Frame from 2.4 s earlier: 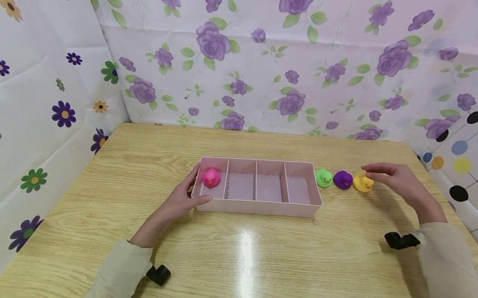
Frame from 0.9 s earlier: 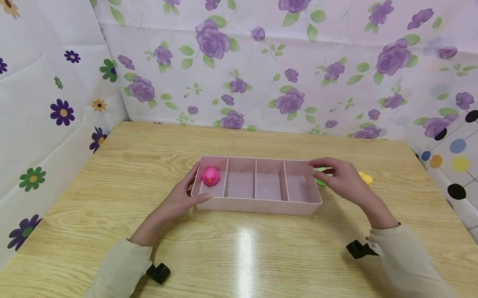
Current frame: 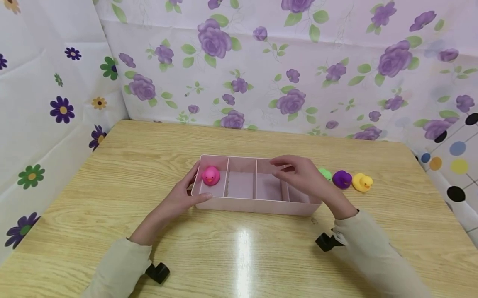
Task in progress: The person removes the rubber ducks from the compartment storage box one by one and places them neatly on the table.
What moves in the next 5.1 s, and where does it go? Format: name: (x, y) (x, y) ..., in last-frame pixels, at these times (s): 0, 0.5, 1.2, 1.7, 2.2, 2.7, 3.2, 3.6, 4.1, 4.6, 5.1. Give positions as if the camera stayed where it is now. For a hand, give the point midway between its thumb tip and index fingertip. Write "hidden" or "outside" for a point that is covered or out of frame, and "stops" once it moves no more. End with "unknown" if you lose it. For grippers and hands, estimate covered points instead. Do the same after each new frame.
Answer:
right hand: (269, 167) (250, 168) (223, 168) (207, 173) (203, 170) (203, 174) stops

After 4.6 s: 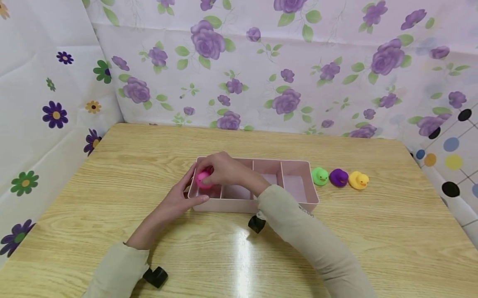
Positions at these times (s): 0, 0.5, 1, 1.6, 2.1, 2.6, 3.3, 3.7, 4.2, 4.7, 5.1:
pink rubber duck: (205, 180) (205, 179) (212, 179) (227, 177) (241, 175) (254, 173) (272, 172) (284, 171) (298, 169) (311, 169) (320, 168)
right hand: (199, 180) (199, 178) (207, 178) (220, 176) (234, 174) (248, 171) (267, 170) (277, 168) (292, 167) (306, 166) (315, 164)

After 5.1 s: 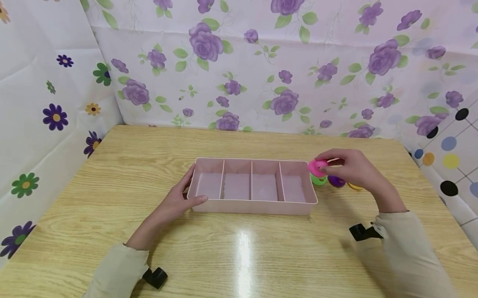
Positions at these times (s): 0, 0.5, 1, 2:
pink rubber duck: (318, 168) (333, 170) (349, 168) (374, 169)
right hand: (313, 164) (327, 164) (343, 163) (369, 163)

